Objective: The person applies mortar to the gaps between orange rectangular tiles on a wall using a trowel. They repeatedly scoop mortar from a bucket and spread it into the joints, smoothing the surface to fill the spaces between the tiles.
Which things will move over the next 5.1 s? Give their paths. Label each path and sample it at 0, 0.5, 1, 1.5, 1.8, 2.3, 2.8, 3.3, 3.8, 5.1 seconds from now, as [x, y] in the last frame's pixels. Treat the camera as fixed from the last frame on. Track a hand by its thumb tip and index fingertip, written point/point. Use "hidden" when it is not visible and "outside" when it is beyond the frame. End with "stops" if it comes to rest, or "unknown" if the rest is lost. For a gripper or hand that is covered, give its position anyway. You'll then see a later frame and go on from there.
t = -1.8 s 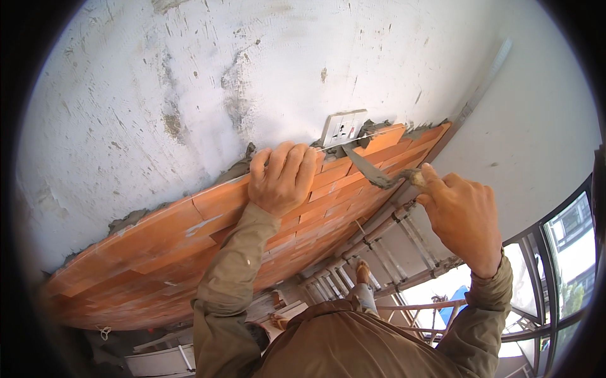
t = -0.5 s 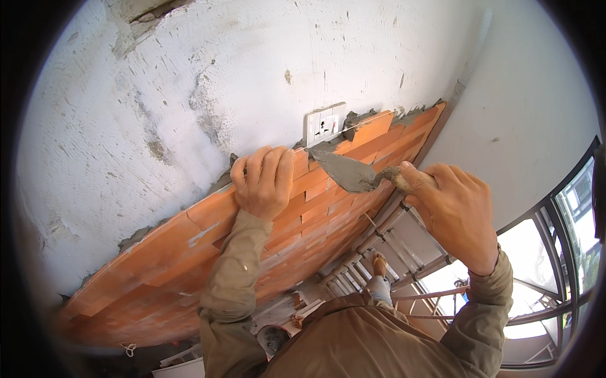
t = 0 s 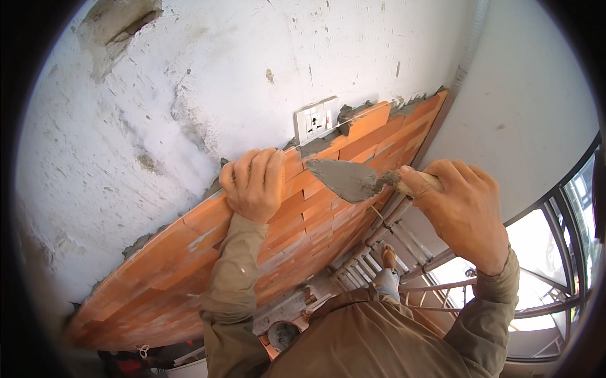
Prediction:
pointed trowel with wooden handle: [362, 181] [362, 164] [378, 172] [373, 173] [381, 162] [361, 175] [359, 178] [359, 176] [358, 178] [329, 203]
right hand: [433, 197]/[410, 168] [427, 185]/[407, 160] [435, 187]/[430, 157] [422, 180]/[424, 166] [427, 186]/[421, 188] [407, 198]/[392, 200] [402, 204]/[385, 206] [404, 203]/[387, 205] [402, 204]/[384, 208] [363, 234]/[371, 206]

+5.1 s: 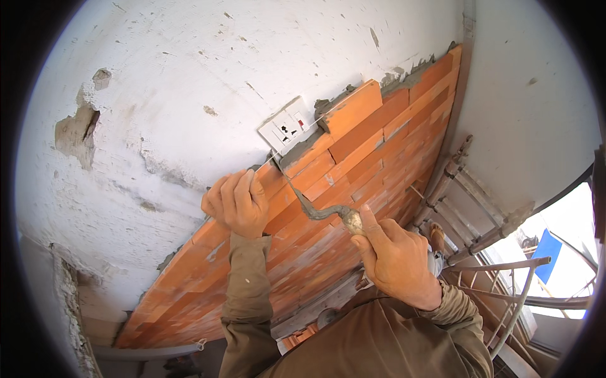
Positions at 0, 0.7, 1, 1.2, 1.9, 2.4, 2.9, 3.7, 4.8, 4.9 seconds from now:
pointed trowel with wooden handle: [314, 213] [319, 206] [367, 232] [360, 254] [344, 299] [328, 313] [340, 310] [346, 314] [322, 310] [319, 302]
left hand: [252, 172]/[249, 172] [257, 171]/[253, 170] [263, 176]/[259, 173] [283, 223]/[280, 224] [404, 297]/[394, 310] [377, 303]/[377, 312] [355, 310]/[359, 317] [340, 313]/[346, 318] [386, 301]/[388, 305] [380, 301]/[381, 308]
right hand: [357, 242]/[363, 211] [378, 233]/[379, 204] [408, 253]/[410, 241] [392, 272]/[398, 260] [357, 292]/[354, 287] [323, 304]/[323, 303] [332, 302]/[333, 300] [338, 304]/[338, 305] [338, 306]/[328, 298] [339, 297]/[329, 287]

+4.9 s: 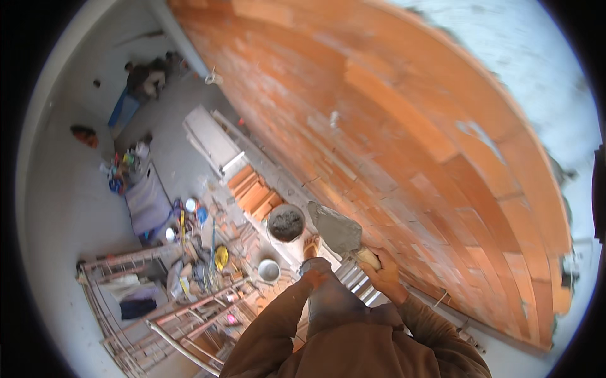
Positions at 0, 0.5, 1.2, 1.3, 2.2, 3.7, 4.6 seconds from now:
pointed trowel with wooden handle: [346, 238] [451, 300] [508, 306] [513, 303] [520, 309] [553, 322] [531, 349]
left hand: [327, 278]/[318, 277] [387, 181]/[388, 166] [552, 210]/[558, 205] [552, 211]/[557, 206] [557, 222]/[560, 222] [563, 227]/[564, 229] [563, 227]/[563, 231]
right hand: [359, 265]/[368, 247] [436, 317]/[451, 313] [477, 344]/[498, 346] [477, 342]/[499, 344] [475, 340]/[502, 345] unknown

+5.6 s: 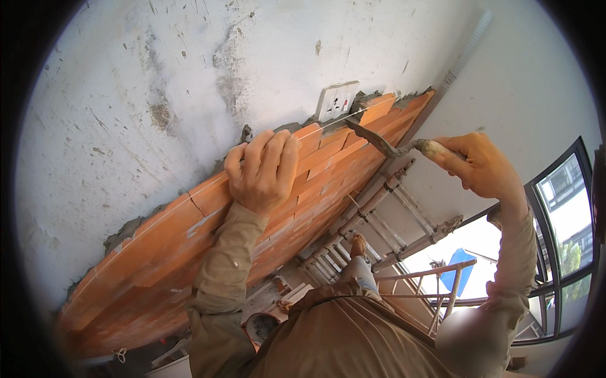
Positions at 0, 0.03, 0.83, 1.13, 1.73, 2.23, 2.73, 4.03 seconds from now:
pointed trowel with wooden handle: [388, 150] [386, 151] [379, 170] [372, 173] [358, 184] [391, 155] [396, 132] [394, 149]
right hand: [435, 152]/[435, 157] [436, 153]/[434, 158] [403, 197]/[397, 192] [394, 201]/[388, 195] [378, 214]/[367, 207] [425, 192]/[430, 175] [435, 171]/[434, 154] [428, 193]/[439, 168]

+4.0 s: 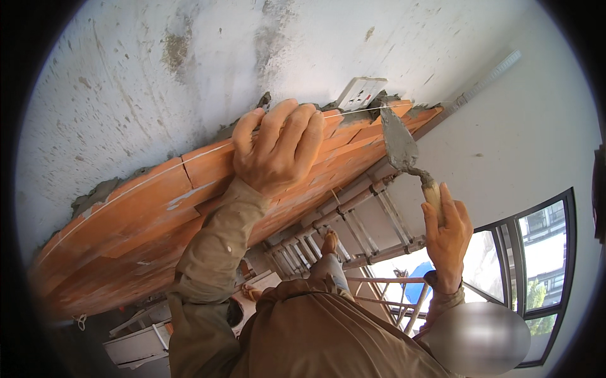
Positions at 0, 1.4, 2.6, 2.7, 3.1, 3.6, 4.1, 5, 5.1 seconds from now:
pointed trowel with wooden handle: [403, 156] [414, 151] [416, 149] [411, 150] [407, 145] [407, 145] [395, 154] [379, 163] [380, 169]
right hand: [427, 206]/[443, 185] [440, 204]/[449, 173] [460, 156]/[461, 178] [459, 156]/[459, 177] [462, 154]/[456, 172] [459, 151]/[455, 176] [435, 170]/[443, 186] [422, 196]/[426, 182] [428, 199]/[428, 188]

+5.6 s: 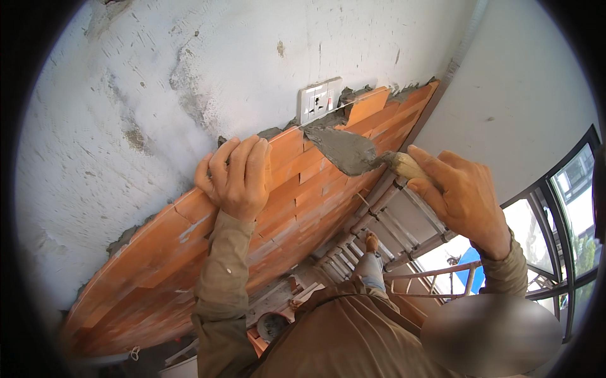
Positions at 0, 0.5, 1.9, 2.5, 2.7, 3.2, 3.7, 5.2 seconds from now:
pointed trowel with wooden handle: [363, 156] [378, 141] [362, 155] [378, 150] [362, 163] [372, 166] [382, 143] [391, 140]
right hand: [416, 185]/[415, 152] [426, 160]/[425, 137] [413, 151]/[436, 175] [433, 148]/[437, 173] [421, 153]/[427, 182] [430, 166]/[428, 174] [427, 197]/[424, 164] [432, 191]/[433, 154]

